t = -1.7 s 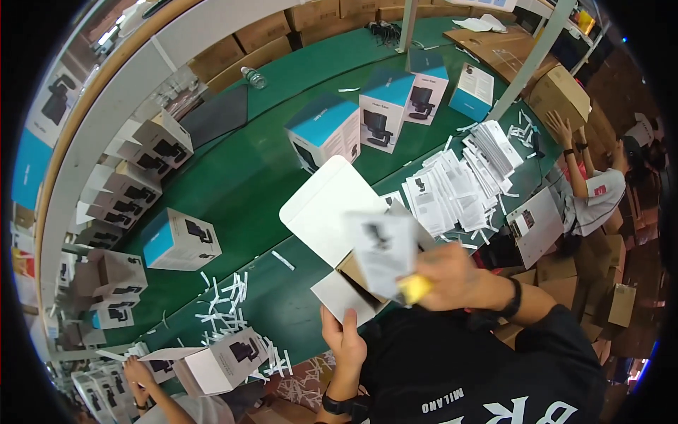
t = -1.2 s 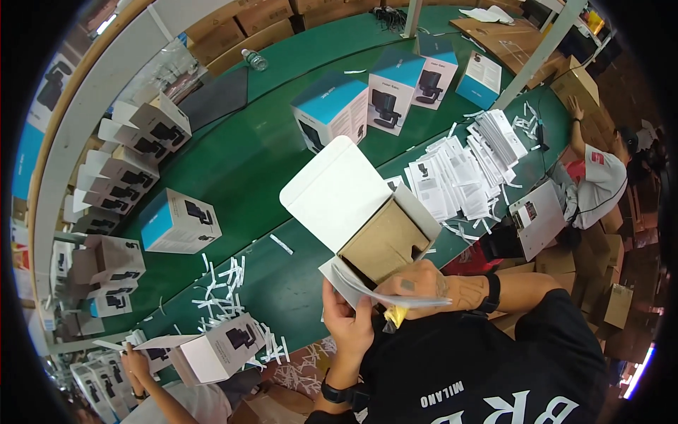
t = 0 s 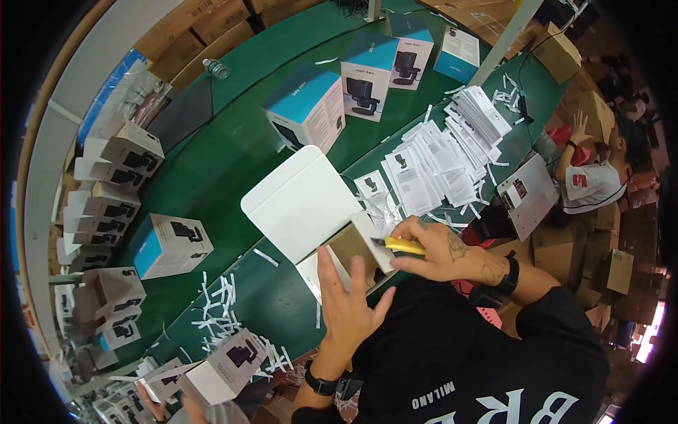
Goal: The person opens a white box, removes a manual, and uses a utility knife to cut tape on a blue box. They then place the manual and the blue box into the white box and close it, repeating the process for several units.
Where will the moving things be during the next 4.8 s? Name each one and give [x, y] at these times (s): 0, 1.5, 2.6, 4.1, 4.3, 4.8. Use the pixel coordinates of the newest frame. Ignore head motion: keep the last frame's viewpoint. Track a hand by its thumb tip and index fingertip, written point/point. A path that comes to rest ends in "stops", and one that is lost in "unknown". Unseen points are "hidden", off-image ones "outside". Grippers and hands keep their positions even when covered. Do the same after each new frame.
yellow utility knife: [400, 246] [410, 186] [312, 287] [323, 341] [321, 355] [320, 370]
white and blue product box: [344, 252] [347, 254] [339, 249] [300, 299] stops
left hand: [388, 288]/[349, 256] [374, 286]/[357, 266] [373, 296]/[372, 286] [301, 352]/[296, 350] [294, 366]/[293, 363] [287, 389]/[286, 383]
right hand: [395, 266]/[396, 235] [405, 191]/[405, 182] [327, 295]/[324, 279] [329, 354]/[324, 340] [330, 361]/[327, 349] [334, 377]/[330, 361]

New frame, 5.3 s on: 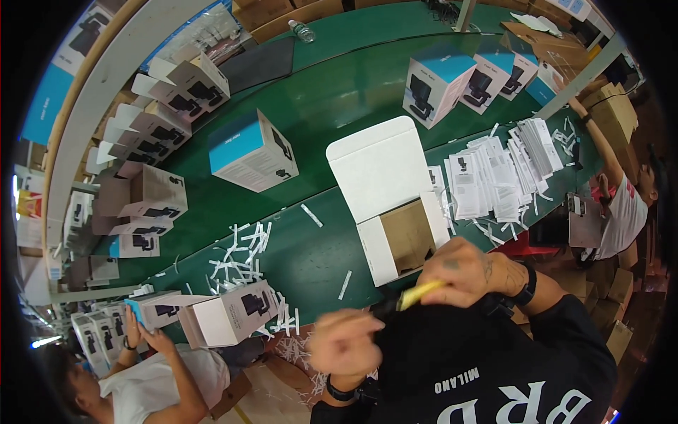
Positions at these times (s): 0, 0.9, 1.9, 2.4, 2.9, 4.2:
yellow utility knife: [416, 294] [397, 228] [374, 246] [346, 247] [444, 126] [474, 253]
white and blue product box: [400, 231] [395, 238] [388, 234] [382, 227] [384, 237] [429, 236]
left hand: [359, 319]/[361, 317] [425, 287]/[417, 254] [416, 290]/[418, 270] [413, 289]/[416, 269] [416, 288]/[410, 263] [426, 259]/[430, 233]
right hand: [424, 289]/[425, 277] [404, 234]/[409, 224] [381, 249]/[392, 247] [353, 253]/[356, 239] [432, 132]/[434, 134] [476, 264]/[468, 244]

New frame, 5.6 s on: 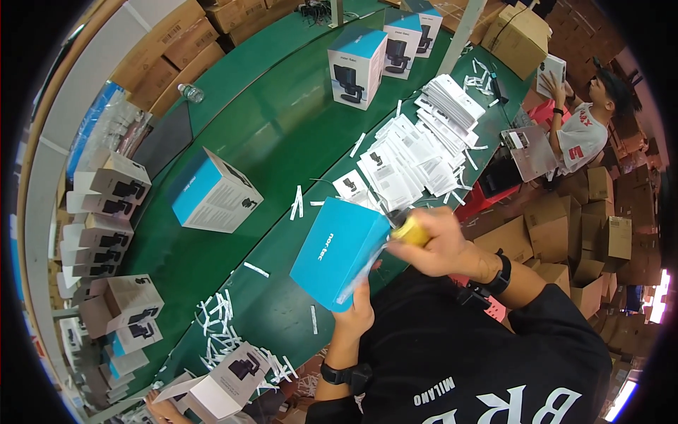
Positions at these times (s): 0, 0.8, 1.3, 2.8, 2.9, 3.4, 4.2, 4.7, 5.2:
yellow utility knife: [409, 230] [317, 151] [328, 145] [384, 258] [385, 260] [391, 274] [383, 286] [415, 203] [424, 181]
white and blue product box: [339, 254] [318, 260] [321, 254] [327, 264] [328, 260] [329, 267] [330, 260] [349, 254] [335, 163]
left hand: [360, 274]/[355, 251] [307, 309]/[274, 299] [356, 297]/[318, 275] [387, 329]/[382, 310] [343, 316]/[333, 295] [330, 314]/[313, 281] [354, 291]/[333, 251] [353, 288]/[353, 238] [357, 188]/[328, 155]
right hand: [396, 239]/[398, 215] [305, 177]/[317, 161] [310, 173]/[317, 161] [376, 260]/[369, 249] [379, 258]/[369, 252] [386, 273]/[367, 264] [376, 274]/[367, 276] [397, 223]/[396, 216] [419, 194]/[421, 192]

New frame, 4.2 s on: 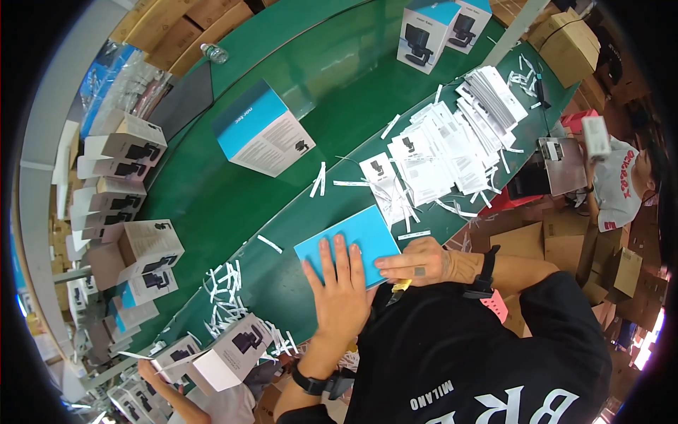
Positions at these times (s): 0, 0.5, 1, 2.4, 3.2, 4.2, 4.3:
yellow utility knife: [400, 287] [446, 202] [458, 177] [411, 124] [404, 171] [344, 297] [317, 294]
white and blue product box: [350, 252] [376, 244] [377, 133] [363, 70] stops
white and blue product box: [144, 247] [144, 247] [144, 247] [144, 247] [261, 232] [357, 251] [347, 253]
white printed manual: [383, 185] [383, 185] [383, 185] [383, 185] [387, 192] [302, 323] [275, 326]
left hand: [369, 285]/[354, 244] [369, 284]/[377, 235] [388, 179]/[360, 139] [186, 240]/[167, 239] [268, 293]/[268, 285] [319, 310]/[305, 287] [311, 313]/[297, 291]
right hand: [395, 273]/[385, 275] [424, 220]/[424, 213] [450, 191]/[452, 188] [396, 133]/[400, 132] [394, 187]/[403, 180] [355, 302]/[352, 286] [326, 301]/[321, 285]

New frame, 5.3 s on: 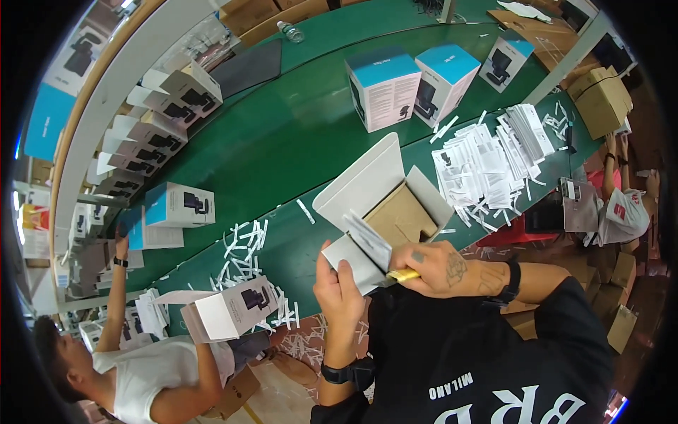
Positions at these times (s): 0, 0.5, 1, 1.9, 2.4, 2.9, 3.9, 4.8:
yellow utility knife: [403, 276] [437, 200] [452, 206] [441, 214] [436, 207] [449, 212] [361, 243] [454, 226]
left hand: [343, 263]/[331, 242] [380, 252]/[355, 228] [424, 262]/[393, 222] [418, 260]/[395, 222] [420, 260]/[396, 222] [412, 262]/[405, 233] [408, 268]/[406, 261] [372, 237]/[391, 226]
right hand: [408, 275]/[406, 263] [418, 228]/[428, 182] [443, 218]/[443, 201] [442, 216]/[457, 224] [432, 217]/[435, 207] [447, 220]/[441, 211] [359, 257]/[361, 240] [438, 228]/[434, 211]

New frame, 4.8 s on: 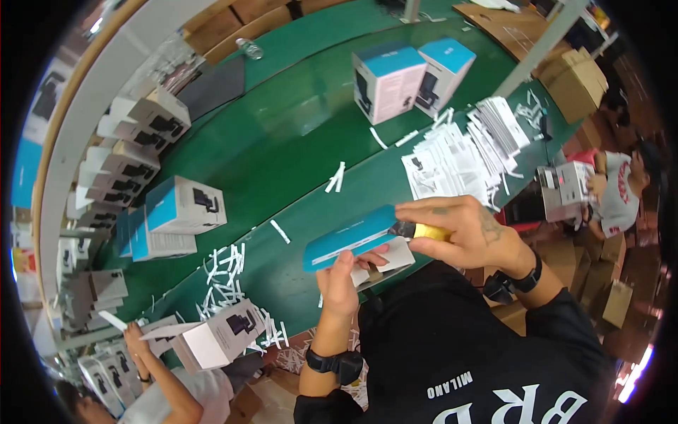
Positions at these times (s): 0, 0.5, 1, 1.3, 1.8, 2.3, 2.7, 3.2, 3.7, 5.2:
yellow utility knife: [426, 231] [438, 247] [407, 240] [415, 240] [432, 235] [428, 234] [423, 201] [425, 232] [426, 249] hidden
white and blue product box: [358, 246] [372, 247] [362, 248] [363, 247] [365, 246] [364, 247] [371, 239] [368, 239] [366, 244] [375, 236]
white adhesive backing strip: [352, 247] [380, 252] [369, 259] [377, 252] [372, 252] [379, 253] hidden hidden hidden hidden
left hand: [343, 253]/[362, 238] [378, 268]/[377, 241] [375, 268]/[378, 239] [377, 266]/[382, 240] [371, 268]/[366, 236] [374, 268]/[367, 237] [368, 260]/[373, 238] [414, 303]/[411, 275] [365, 289]/[357, 264] [376, 274]/[372, 223]
right hand: [409, 235]/[403, 218] [428, 255]/[439, 267] [398, 251]/[408, 247] [392, 244]/[404, 234] [415, 243]/[424, 226] [409, 238]/[419, 222] [404, 212]/[401, 177] [406, 248]/[407, 224] [413, 259]/[414, 240] [403, 270]/[399, 264]

